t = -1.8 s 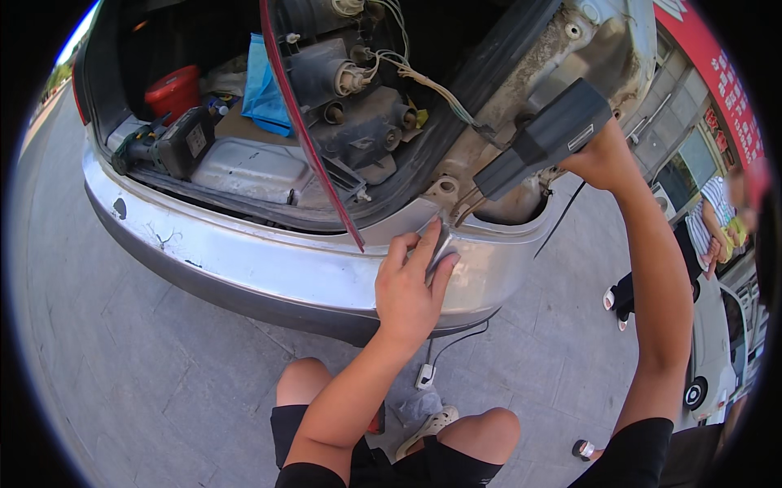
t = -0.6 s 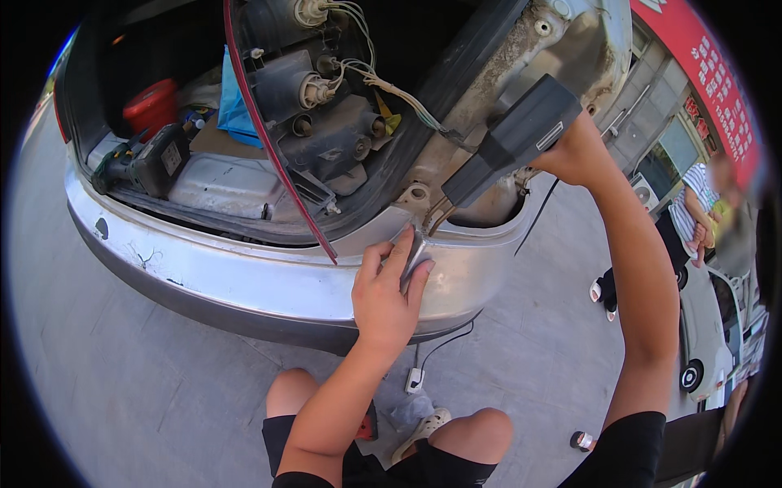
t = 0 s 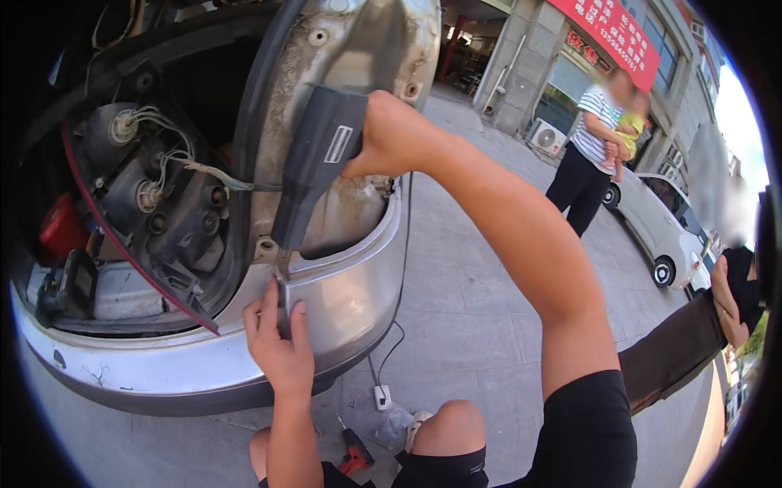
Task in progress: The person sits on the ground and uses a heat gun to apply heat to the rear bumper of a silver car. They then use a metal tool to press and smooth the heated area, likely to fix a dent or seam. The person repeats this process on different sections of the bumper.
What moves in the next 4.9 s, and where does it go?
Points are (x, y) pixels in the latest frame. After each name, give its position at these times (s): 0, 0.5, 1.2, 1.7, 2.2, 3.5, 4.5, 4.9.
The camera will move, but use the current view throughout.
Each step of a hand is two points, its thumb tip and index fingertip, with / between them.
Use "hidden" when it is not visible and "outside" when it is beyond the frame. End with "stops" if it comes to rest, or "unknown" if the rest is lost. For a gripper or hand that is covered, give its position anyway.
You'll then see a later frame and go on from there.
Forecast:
dark gray plastic-welding heat gun: (316, 156) (326, 154) (332, 157) (333, 157) (331, 157) (338, 155) (342, 155) (344, 156)
right hand: (348, 169)/(340, 140) (346, 159)/(343, 133) (354, 167)/(354, 143) (359, 166)/(354, 141) (355, 166)/(356, 142) (362, 165)/(358, 140) (374, 168)/(365, 142) (378, 167)/(368, 142)

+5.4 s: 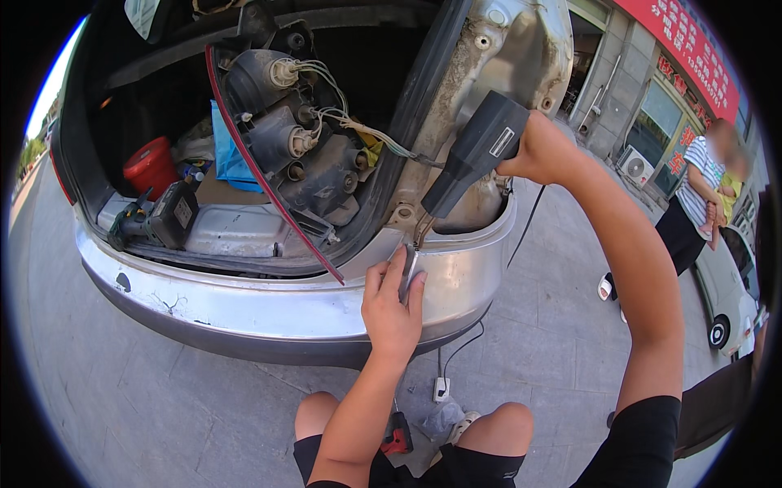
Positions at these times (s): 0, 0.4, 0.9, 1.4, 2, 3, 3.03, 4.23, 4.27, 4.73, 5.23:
right hand: (506, 166)/(499, 142) (489, 176)/(491, 147) (500, 179)/(495, 148) (489, 178)/(500, 149) (488, 179)/(505, 151) (488, 179)/(505, 151) (488, 179)/(503, 150) (498, 176)/(496, 147) stops

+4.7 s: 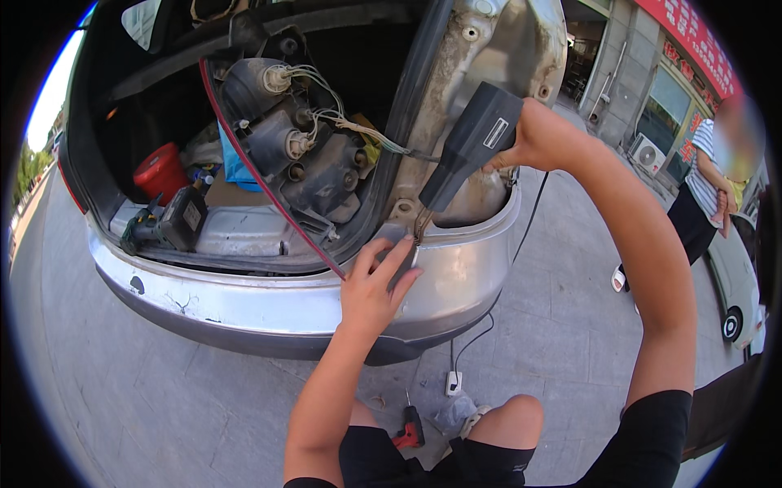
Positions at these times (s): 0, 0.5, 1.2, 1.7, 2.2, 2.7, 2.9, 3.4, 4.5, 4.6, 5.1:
dark gray plastic-welding heat gun: (473, 143) (473, 143) (474, 143) (472, 144) (474, 143) (473, 143) (474, 143) (474, 143) (473, 143) (475, 144) (546, 176)
left hand: (417, 273)/(408, 240) (419, 274)/(412, 242) (414, 274)/(410, 247) (410, 275)/(409, 251) (411, 274)/(413, 251) (412, 275)/(413, 251) (411, 273)/(411, 249) (411, 274)/(409, 248) (412, 275)/(399, 269) (418, 277)/(403, 269) (421, 277)/(405, 246)
right hand: (499, 168)/(495, 139) (497, 169)/(493, 138) (499, 168)/(493, 138) (487, 169)/(495, 141) (499, 169)/(492, 139) (495, 171)/(488, 138) (494, 170)/(488, 137) (491, 168)/(492, 138) (491, 168)/(488, 136) (492, 168)/(488, 135) (545, 198)/(549, 162)

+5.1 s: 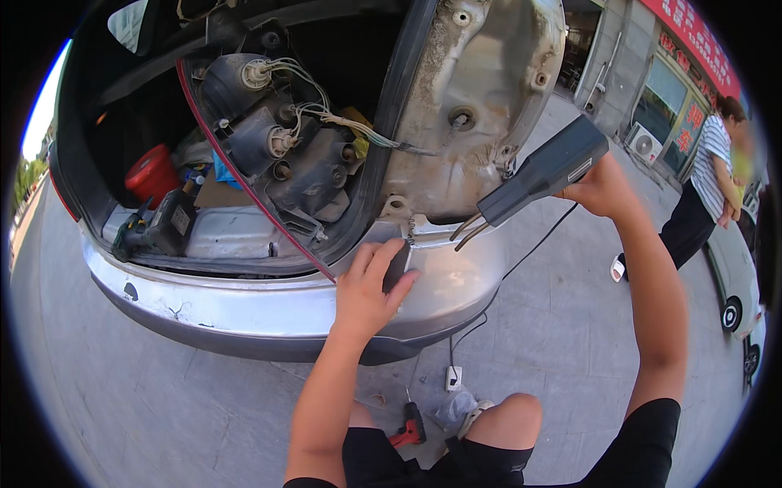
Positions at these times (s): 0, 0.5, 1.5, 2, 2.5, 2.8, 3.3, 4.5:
dark gray plastic-welding heat gun: (546, 170) (505, 171) (582, 206) (522, 384) (517, 392) (507, 388) stops
left hand: (416, 275)/(399, 243) (411, 275)/(395, 238) (416, 277)/(394, 241) (400, 281)/(379, 244) (413, 272)/(397, 235) (419, 277)/(401, 239) (419, 279)/(402, 237) (414, 280)/(394, 240)
right hand: (545, 192)/(549, 154) (507, 192)/(512, 157) (574, 228)/(583, 209) (513, 388)/(514, 392) (516, 381)/(523, 382) (496, 279)/(495, 273) (433, 253)/(434, 232) (419, 267)/(431, 246)

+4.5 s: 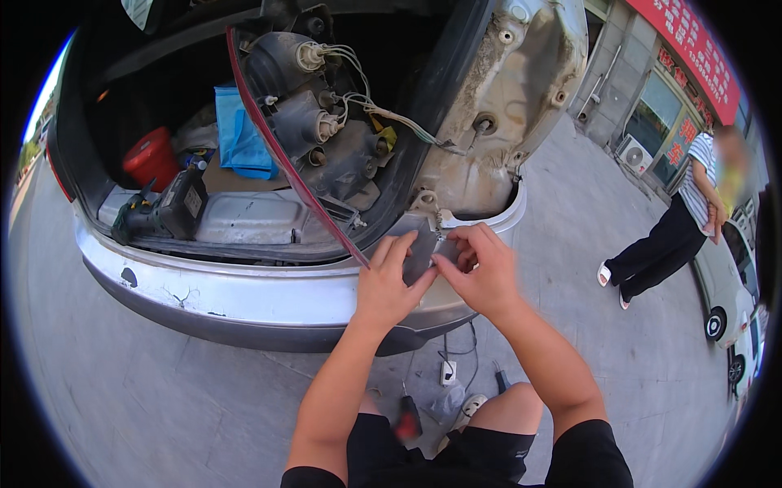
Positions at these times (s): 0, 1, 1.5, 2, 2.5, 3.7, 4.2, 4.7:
left hand: (432, 271)/(416, 232) (443, 272)/(430, 225) (442, 261)/(435, 220) (436, 252)/(430, 225) (437, 254)/(423, 219) (448, 256)/(428, 220) stops
right hand: (440, 259)/(452, 239) (449, 233)/(461, 219) (454, 238)/(458, 220) (451, 239)/(454, 220) (441, 226)/(452, 223) (449, 231)/(454, 210) (444, 226)/(455, 202) (443, 231)/(441, 218)

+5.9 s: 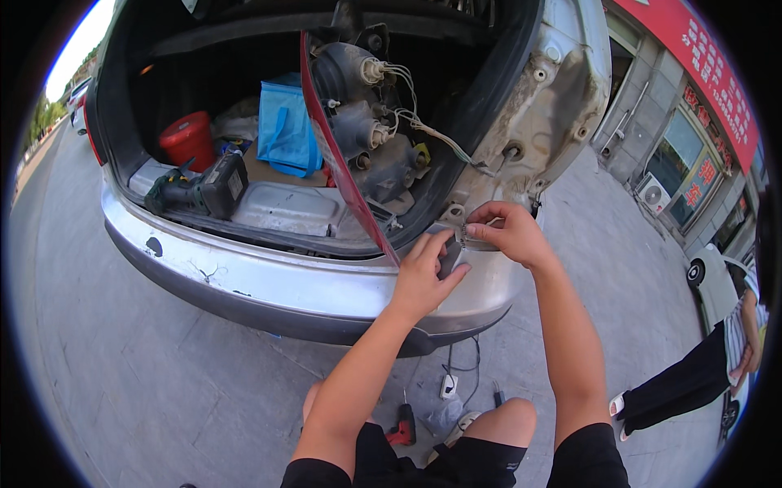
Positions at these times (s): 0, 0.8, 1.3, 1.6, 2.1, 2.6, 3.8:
left hand: (465, 270)/(452, 233) (466, 270)/(450, 230) (465, 267)/(440, 240) (466, 266)/(438, 244) (464, 270)/(442, 240) (466, 267)/(445, 240) (454, 264)/(439, 248)
right hand: (469, 229)/(472, 225) (453, 231)/(472, 234) (456, 229)/(469, 232) (476, 238)/(468, 226) (463, 222)/(470, 226) (461, 222)/(470, 227) (513, 284)/(502, 280)

